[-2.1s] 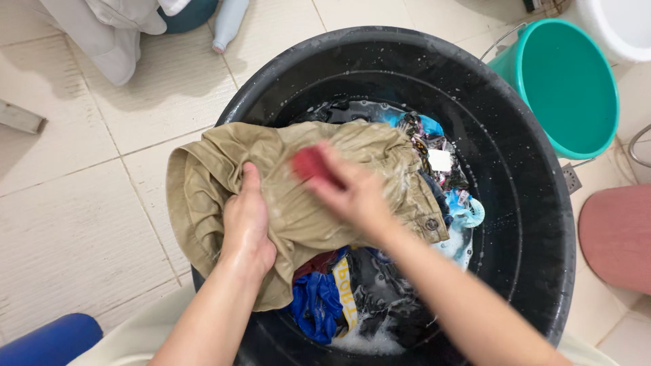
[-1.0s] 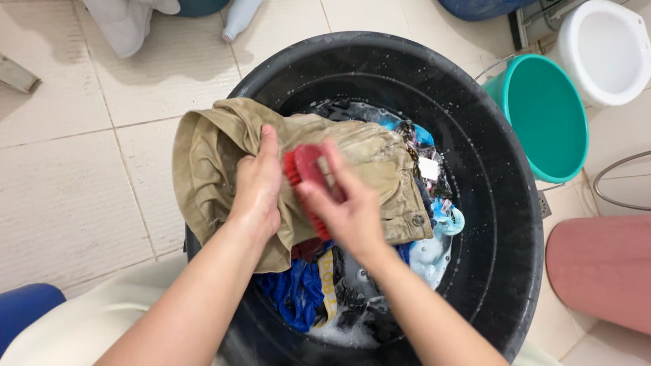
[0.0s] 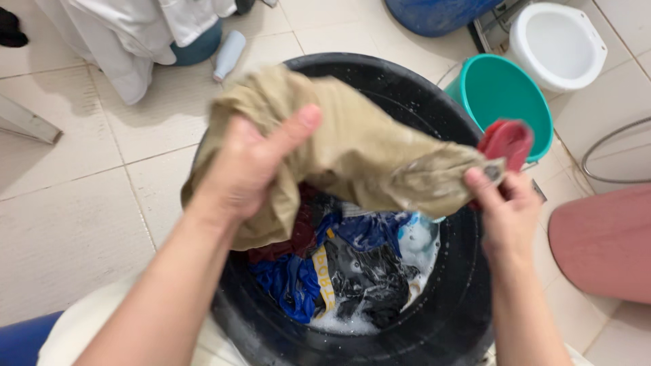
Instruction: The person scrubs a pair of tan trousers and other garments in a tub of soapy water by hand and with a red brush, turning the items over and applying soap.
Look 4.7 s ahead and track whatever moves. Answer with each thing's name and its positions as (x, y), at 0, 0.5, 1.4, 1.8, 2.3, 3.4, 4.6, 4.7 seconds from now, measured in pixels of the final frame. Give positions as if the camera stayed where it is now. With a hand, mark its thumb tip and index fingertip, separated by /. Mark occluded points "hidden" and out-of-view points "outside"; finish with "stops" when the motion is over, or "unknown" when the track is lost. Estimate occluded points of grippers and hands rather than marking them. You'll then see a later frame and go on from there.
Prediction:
tan trousers: (325, 153) (319, 176) (299, 171) (292, 167) (296, 172) (295, 172) (316, 175) (313, 181)
red scrub brush: (503, 153) (423, 229) (366, 132) (359, 143) (370, 151) (320, 160) (435, 187) (427, 188)
left hand: (306, 119)/(306, 95) (301, 173)/(293, 163) (251, 140)/(264, 180) (244, 132)/(273, 159) (253, 132)/(278, 156) (260, 137)/(277, 170) (318, 176)/(296, 205) (335, 214)/(302, 207)
right hand: (471, 177)/(469, 183) (413, 223)/(418, 215) (346, 130)/(364, 102) (347, 140)/(366, 114) (360, 146)/(383, 119) (317, 172)/(317, 139) (417, 193)/(420, 187) (397, 199)/(412, 199)

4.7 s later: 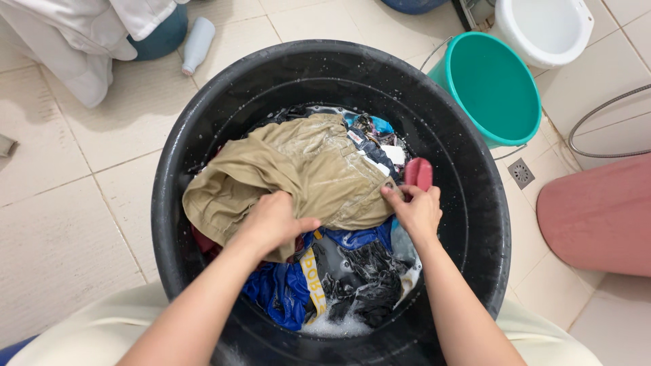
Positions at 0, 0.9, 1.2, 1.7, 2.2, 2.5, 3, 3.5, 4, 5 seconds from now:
tan trousers: (297, 181) (293, 179) (297, 179) (281, 180) (285, 182) (290, 180) (283, 179) (285, 169) (290, 177) (276, 179)
red scrub brush: (417, 180) (421, 209) (405, 169) (318, 186) (352, 159) (357, 157) (317, 174) (275, 209) (248, 229) (294, 186)
left hand: (323, 217)/(287, 211) (307, 200)/(282, 190) (295, 168)/(276, 193) (247, 141)/(263, 167) (259, 152)/(272, 186) (254, 146)/(260, 169) (252, 151)/(263, 177) (246, 147)/(257, 166) (243, 151)/(264, 175) (247, 149)/(269, 171)
right hand: (387, 194)/(402, 192) (406, 213)/(406, 211) (395, 176)/(427, 150) (317, 202)/(311, 170) (343, 170)/(350, 138) (338, 152)/(362, 150) (308, 159)/(329, 173) (272, 196)/(294, 205) (258, 209)/(282, 212) (287, 172)/(305, 183)

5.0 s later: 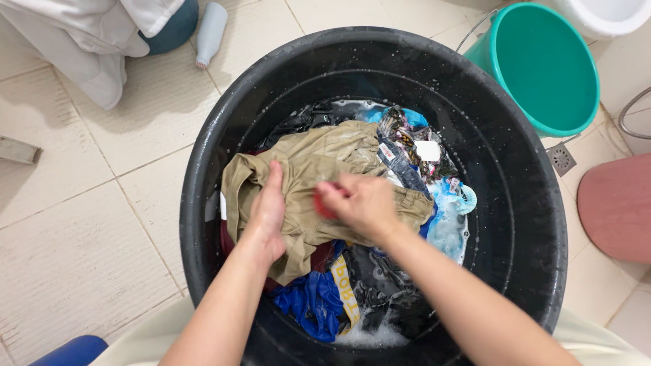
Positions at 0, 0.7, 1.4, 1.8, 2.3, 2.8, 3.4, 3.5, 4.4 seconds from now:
tan trousers: (308, 190) (310, 193) (321, 185) (323, 184) (329, 198) (350, 202) outside (583, 170) (322, 204)
red scrub brush: (330, 201) (336, 202) (296, 239) (292, 233) (509, 219) (563, 235) (589, 229) (557, 227) (350, 207)
left hand: (276, 161)/(299, 178) (278, 156)/(293, 168) (269, 156)/(291, 168) (260, 156)/(288, 179) (323, 180)/(323, 189) (353, 210)/(326, 225) outside (597, 45)/(598, 23) (271, 162)/(299, 186)
right hand: (321, 187)/(341, 197) (319, 188)/(345, 198) (293, 232)/(320, 234) (291, 219)/(316, 226) (545, 190)/(522, 213) (604, 220)/(570, 213) (624, 216)/(610, 200) (578, 215)/(570, 202) (341, 208)/(369, 163)

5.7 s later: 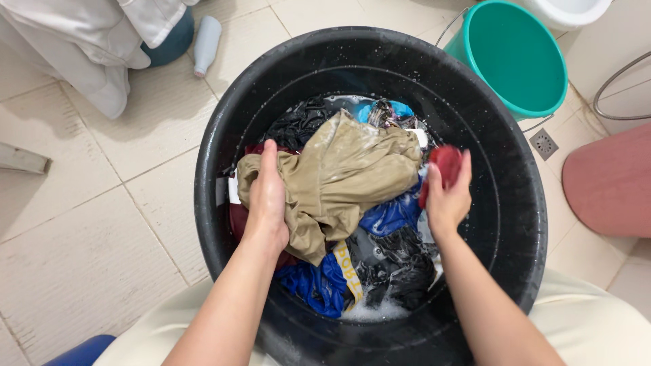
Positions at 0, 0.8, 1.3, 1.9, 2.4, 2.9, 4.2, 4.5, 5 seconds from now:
tan trousers: (331, 183) (321, 183) (324, 184) (315, 193) (320, 185) (326, 188) (333, 185) (345, 185) (373, 192)
red scrub brush: (440, 173) (383, 148) (377, 159) (335, 178) (314, 170) (358, 172) (382, 165) (460, 189) (489, 180)
left hand: (264, 144)/(299, 158) (262, 140)/(290, 157) (268, 143)/(294, 163) (262, 144)/(294, 159) (258, 143)/(299, 157) (273, 149)/(306, 164) (297, 140)/(315, 164) (316, 161)/(321, 172) (382, 186)/(362, 185)
right hand: (429, 171)/(467, 156) (374, 150)/(396, 116) (366, 161)/(391, 129) (334, 177)/(357, 140) (321, 164)/(331, 126) (351, 181)/(366, 144) (370, 165)/(387, 131) (448, 193)/(476, 157) (484, 201)/(502, 160)

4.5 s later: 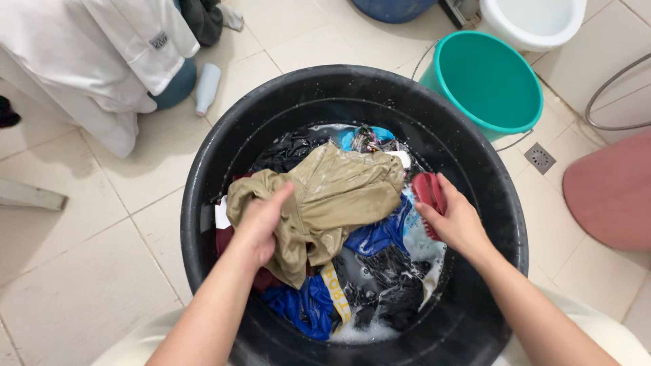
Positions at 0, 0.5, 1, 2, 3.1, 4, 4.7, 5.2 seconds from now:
tan trousers: (315, 203) (340, 208) (402, 131) (306, 202) (320, 201) (295, 190) (287, 190) (296, 186)
red scrub brush: (428, 201) (453, 191) (473, 182) (328, 159) (412, 168) (373, 161) (307, 159) (420, 198)
left hand: (285, 182)/(295, 193) (345, 202)/(332, 203) (345, 54)/(367, 48) (238, 189)/(274, 194) (309, 202)/(312, 206) (253, 177)/(272, 177) (236, 173)/(273, 176) (283, 184)/(283, 191)
right hand: (416, 205)/(441, 170) (450, 211)/(464, 171) (467, 197)/(491, 164) (319, 166)/(330, 129) (393, 182)/(399, 180) (363, 167)/(390, 135) (304, 168)/(306, 136) (407, 202)/(442, 182)

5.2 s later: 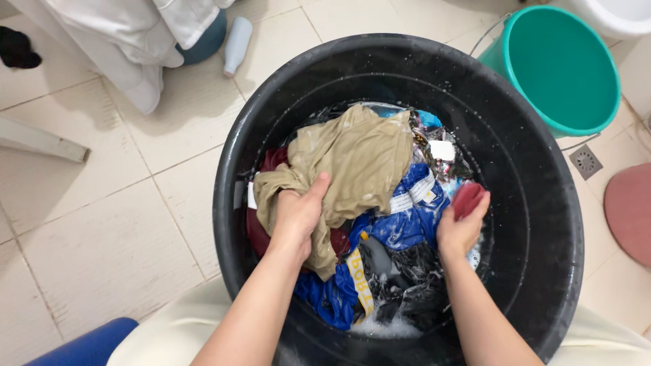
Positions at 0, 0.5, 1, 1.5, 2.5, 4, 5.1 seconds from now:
red scrub brush: (466, 202) (382, 152) (408, 151) (462, 177) (364, 170) (321, 172) (416, 151)
left hand: (326, 172)/(321, 177) (275, 154)/(300, 158) (282, 152)/(305, 161) (280, 147)/(314, 151) (280, 150)/(305, 159) (279, 145)/(307, 151) (291, 148)/(313, 157)
right hand: (450, 204)/(496, 189) (375, 155)/(398, 118) (396, 151)/(424, 121) (443, 177)/(481, 159) (355, 183)/(384, 144) (342, 179)/(377, 145) (396, 155)/(432, 132)

